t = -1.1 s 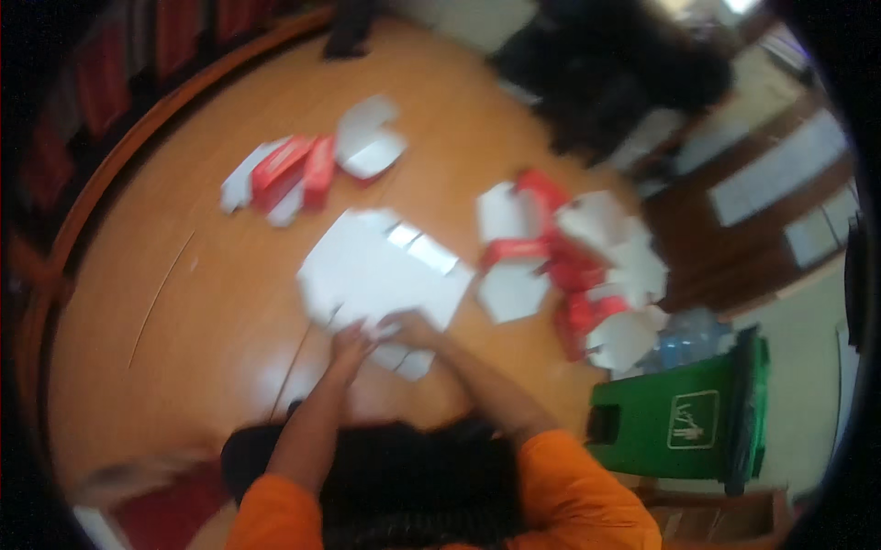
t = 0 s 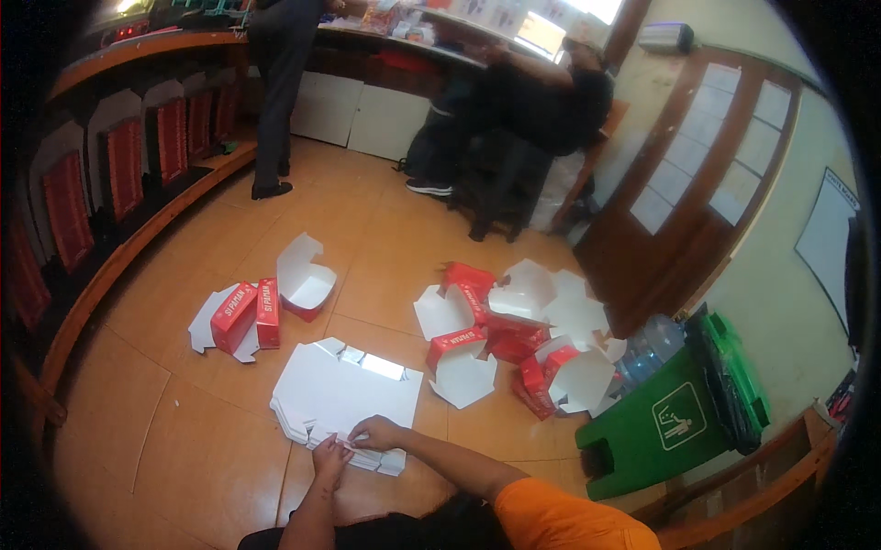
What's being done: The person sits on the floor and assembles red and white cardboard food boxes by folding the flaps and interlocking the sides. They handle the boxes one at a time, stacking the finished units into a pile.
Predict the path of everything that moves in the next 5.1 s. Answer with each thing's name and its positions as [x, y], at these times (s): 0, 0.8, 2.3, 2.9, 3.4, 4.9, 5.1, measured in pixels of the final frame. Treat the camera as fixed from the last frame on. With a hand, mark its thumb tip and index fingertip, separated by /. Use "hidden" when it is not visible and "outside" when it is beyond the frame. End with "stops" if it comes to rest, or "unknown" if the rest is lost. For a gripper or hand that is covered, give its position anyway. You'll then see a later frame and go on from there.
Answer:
red and white cardboard food box: [347, 396] [346, 399] [345, 452] [337, 468] [330, 461] [351, 449] [379, 453]
left hand: [341, 443]/[337, 435] [346, 442]/[342, 430] [358, 472]/[362, 474] [369, 480]/[374, 481] [369, 466]/[364, 452] [355, 468]/[344, 462] [380, 486]/[374, 477]
right hand: [354, 447]/[353, 439] [359, 439]/[357, 435] [393, 466]/[394, 459] [391, 482]/[390, 478] [397, 469]/[393, 466] [392, 472]/[391, 466] [396, 478]/[395, 472]

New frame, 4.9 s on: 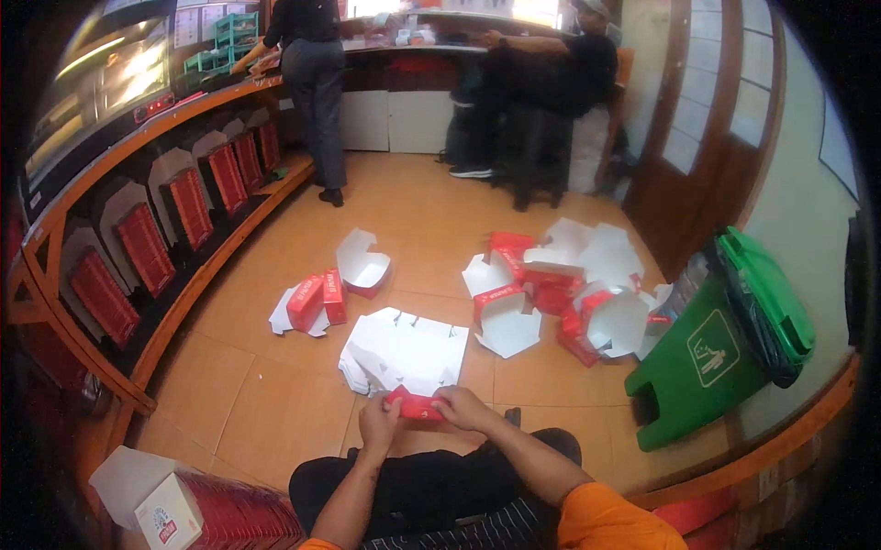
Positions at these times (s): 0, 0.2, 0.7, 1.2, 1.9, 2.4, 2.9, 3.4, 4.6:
red and white cardboard food box: [402, 389] [425, 392] [419, 392] [421, 388] [417, 378] [423, 379] [461, 428] [452, 429] [436, 424]
left hand: [402, 401]/[394, 397] [423, 417]/[419, 410] [417, 413]/[411, 411] [416, 416]/[414, 414] [405, 396]/[403, 398] [359, 382]/[362, 386] [432, 443]/[436, 443] [435, 451]/[427, 440] [435, 450]/[432, 453]
right hand: [434, 406]/[435, 401] [438, 411]/[438, 407] [436, 414]/[437, 411] [434, 415]/[433, 412] [447, 392]/[454, 366] [475, 390]/[472, 380] [467, 432]/[476, 438] [450, 447]/[454, 447] [471, 424]/[465, 409]

